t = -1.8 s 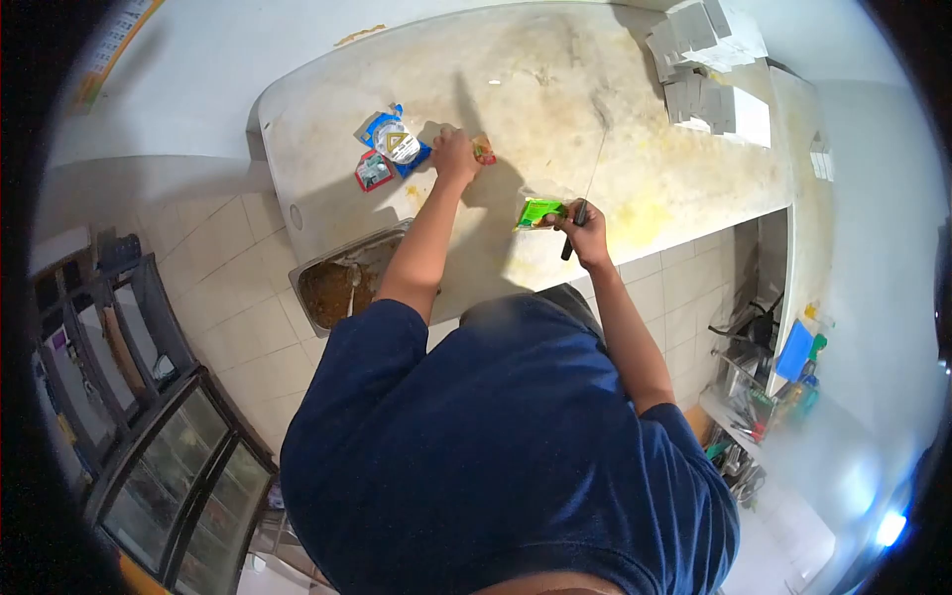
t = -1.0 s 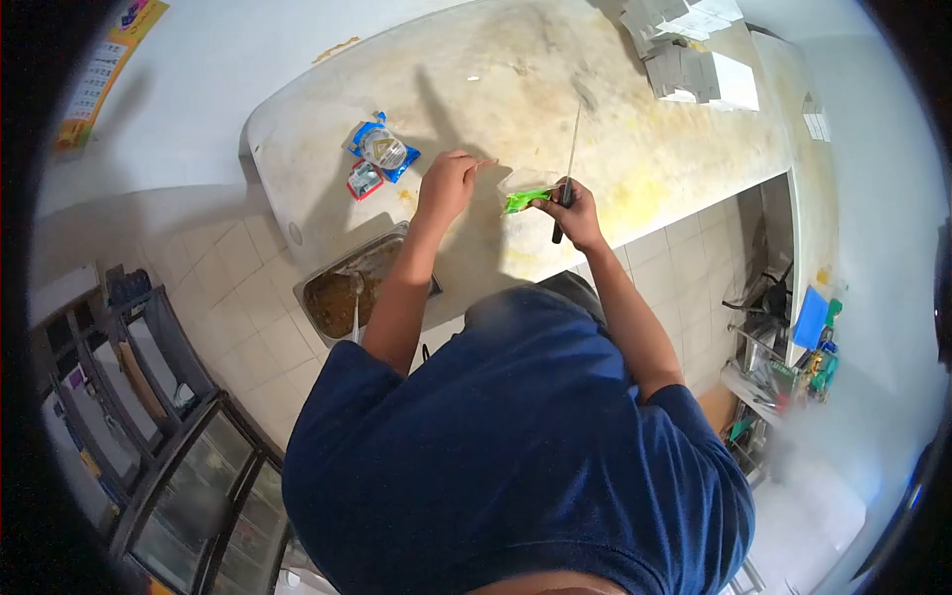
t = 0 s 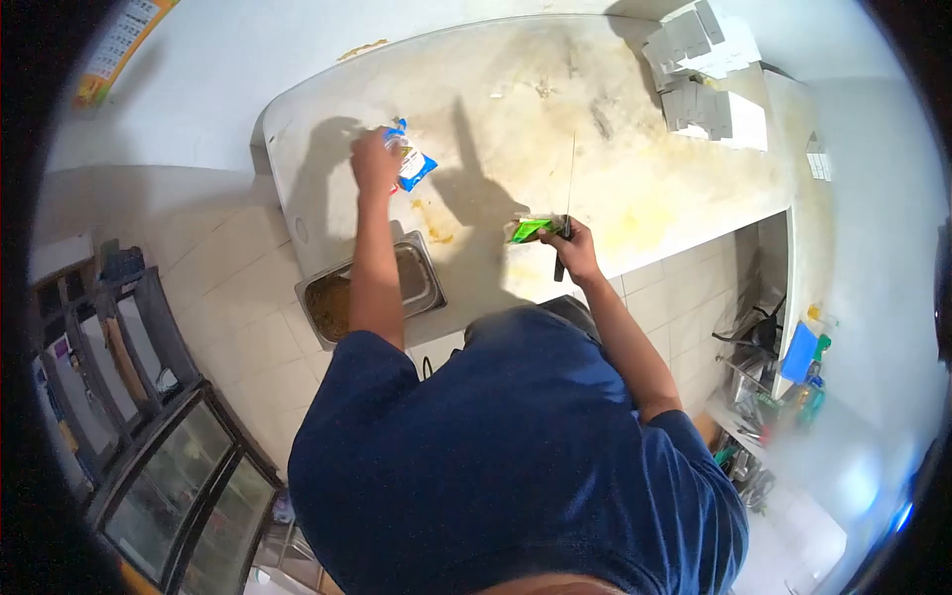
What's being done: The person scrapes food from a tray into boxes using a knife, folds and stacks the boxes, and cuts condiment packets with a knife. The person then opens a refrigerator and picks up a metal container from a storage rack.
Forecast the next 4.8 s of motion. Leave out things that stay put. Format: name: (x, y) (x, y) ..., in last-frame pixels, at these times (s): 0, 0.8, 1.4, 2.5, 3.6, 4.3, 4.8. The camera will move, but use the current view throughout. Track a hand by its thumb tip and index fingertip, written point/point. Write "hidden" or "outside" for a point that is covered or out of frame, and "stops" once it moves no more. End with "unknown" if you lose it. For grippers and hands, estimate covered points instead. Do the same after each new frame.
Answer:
black-handled knife: (567, 223) (537, 197) (577, 208) (568, 218) (577, 305) (442, 389) (306, 459)
green condiment packet bunch: (533, 229) (519, 235) (540, 232) (530, 250) (540, 341) (447, 424) (331, 475)
blue and white packet: (408, 158) (476, 168) (523, 221) hidden hidden hidden hidden
small red-edged packet: (378, 184) (378, 184) (378, 184) (399, 171) hidden hidden hidden
left hand: (399, 144)/(385, 131) (463, 177)/(465, 171) (525, 232)/(535, 219) (402, 176)/(398, 171) (547, 350)/(535, 332) (452, 435)/(443, 430) (333, 480)/(324, 481)
right hand: (542, 233)/(544, 230) (530, 236)/(534, 223) (549, 232)/(553, 223) (545, 251)/(551, 244) (558, 339)/(563, 337) (452, 419)/(451, 408) (330, 471)/(323, 467)

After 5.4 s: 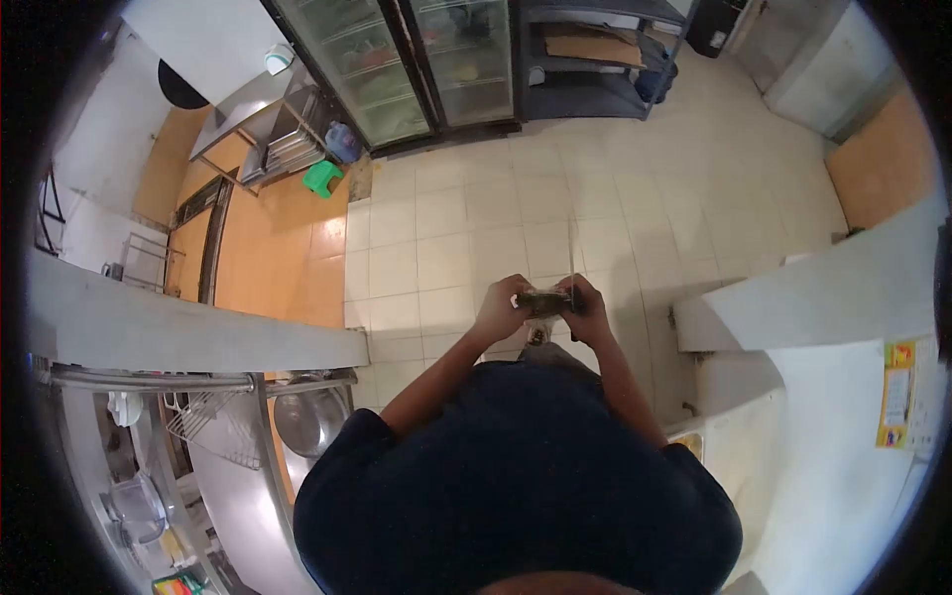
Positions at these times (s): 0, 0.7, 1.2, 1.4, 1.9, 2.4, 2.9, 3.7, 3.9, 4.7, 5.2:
black-handled knife: (573, 274) (487, 147) (459, 97) (466, 95) (481, 119) (491, 166) (515, 301) (485, 343) (472, 306) (483, 148) (464, 96)
green condiment packet bunch: (543, 302) (459, 172) (428, 117) (442, 118) (451, 142) (460, 193) (483, 322) (442, 356) (431, 329) (450, 171) (434, 110)
left hand: (531, 305)/(532, 296) (454, 173)/(454, 169) (408, 111)/(410, 104) (393, 98)/(415, 104) (403, 114)/(419, 121) (408, 181)/(411, 185) (437, 298)/(434, 301) (386, 337)/(389, 328) (379, 323)/(382, 311) (388, 112)/(390, 107) (370, 44)/(369, 42)
right hand: (553, 305)/(560, 293) (469, 171)/(476, 167) (440, 118)/(447, 115) (448, 112)/(457, 113) (458, 137)/(469, 137) (467, 189)/(479, 188) (492, 325)/(502, 319) (459, 361)/(461, 359) (446, 334)/(450, 326) (458, 166)/(469, 168) (441, 107)/(448, 107)

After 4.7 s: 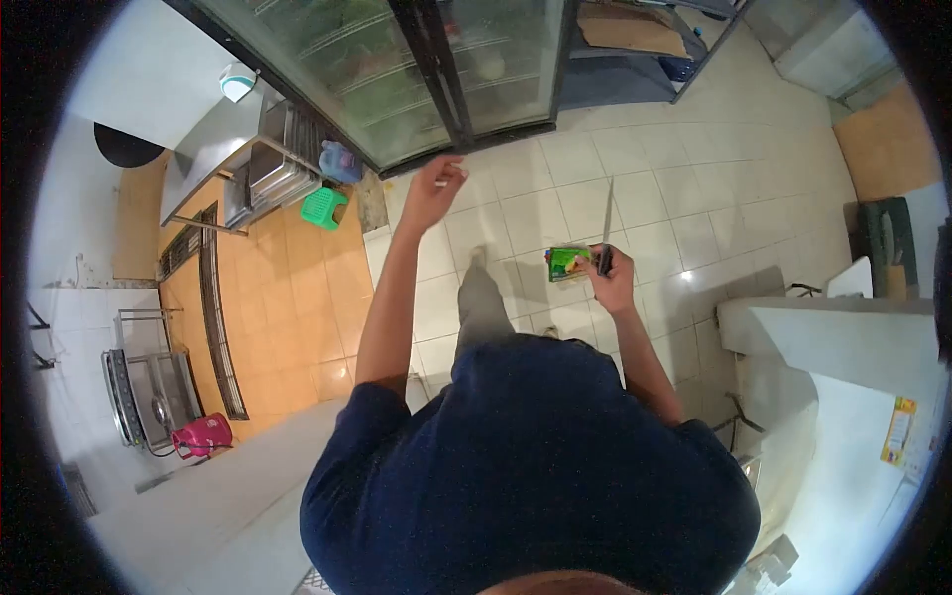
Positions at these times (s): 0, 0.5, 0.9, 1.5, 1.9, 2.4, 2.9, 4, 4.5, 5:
black-handled knife: (607, 232) (566, 149) (569, 142) (588, 142) (583, 146) (573, 146) (592, 153) (577, 149) (572, 147) (555, 135)
green condiment packet bunch: (567, 262) (522, 164) (528, 152) (542, 161) (541, 165) (535, 170) (550, 173) (536, 175) (534, 170) (518, 168)
glass refrigerator door: (503, 62) (503, 62) (521, 20) (511, 22) (514, 19) (551, 16) (620, 22) outside outside outside
left hand: (463, 174)/(460, 164) (388, 53)/(384, 50) outside outside (453, 2)/outside (532, 50)/(481, 2) (574, 69)/(527, 5) (512, 29)/outside (471, 7)/outside (475, 7)/outside
right hand: (579, 257)/(590, 257) (535, 163)/(544, 162) (543, 151)/(549, 153) (556, 159)/(563, 159) (555, 165)/(561, 163) (551, 167)/(552, 164) (567, 173)/(570, 169) (550, 172)/(556, 170) (551, 169)/(552, 163) (530, 160)/(537, 158)

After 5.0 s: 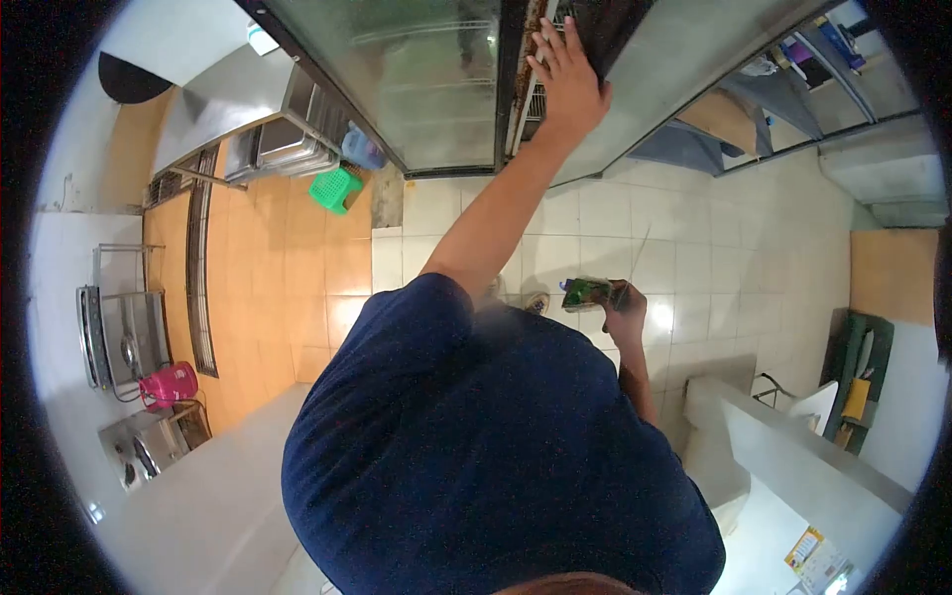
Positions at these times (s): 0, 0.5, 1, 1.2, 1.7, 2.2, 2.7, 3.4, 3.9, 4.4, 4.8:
black-handled knife: (631, 274) (624, 277) (548, 238) (481, 219) (318, 212) (261, 189) (224, 158) (259, 170) (281, 196) (281, 203) (289, 208)
green condiment packet bunch: (583, 293) (579, 297) (521, 276) (460, 263) (306, 253) (258, 225) (220, 190) (243, 192) (273, 208) (276, 215) (278, 216)
glass refrigerator door: (677, 67) (657, 49) (622, 48) (622, 48) (622, 48) (622, 48) (622, 48) hidden hidden hidden hidden
rectangular metal tray: hidden hidden hidden hidden (256, 151) (256, 151) (256, 151) (256, 151) (273, 140) (267, 138) (235, 150)
left hand: (609, 82)/(560, 28) (569, 79)/(553, 37) (425, 308)/(395, 280) (395, 332)/(369, 315) (309, 313)/(303, 306) (266, 271)/(267, 268) (227, 235)/(230, 232) (247, 198)/(250, 199) (285, 169)/(285, 170) (277, 157)/(278, 155) (240, 159)/(240, 157)
right hand: (598, 291)/(604, 290) (594, 297)/(598, 293) (530, 268)/(539, 263) (467, 254)/(476, 247) (309, 244)/(318, 235) (259, 216)/(266, 209) (220, 185)/(227, 177) (248, 191)/(251, 186) (279, 206)/(277, 203) (281, 213)/(281, 209) (285, 217)/(281, 214)

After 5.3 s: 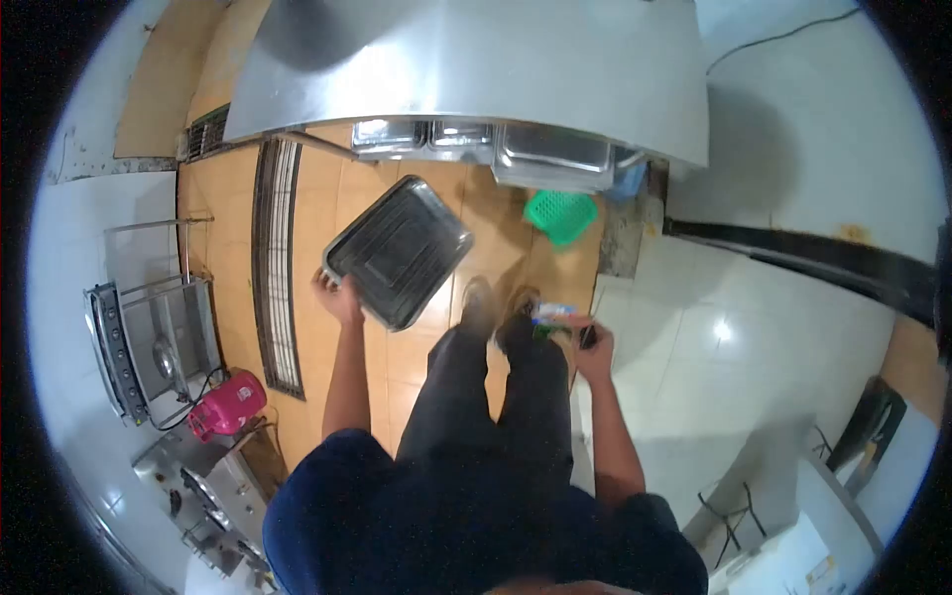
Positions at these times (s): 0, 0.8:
black-handled knife: (592, 317) (726, 353)
green condiment packet bunch: (552, 320) (628, 368)
rectangular metal tray: (399, 251) (508, 408)
left hand: (343, 276)/(330, 269) (432, 305)/(435, 293)
right hand: (571, 330)/(573, 329) (646, 376)/(654, 375)

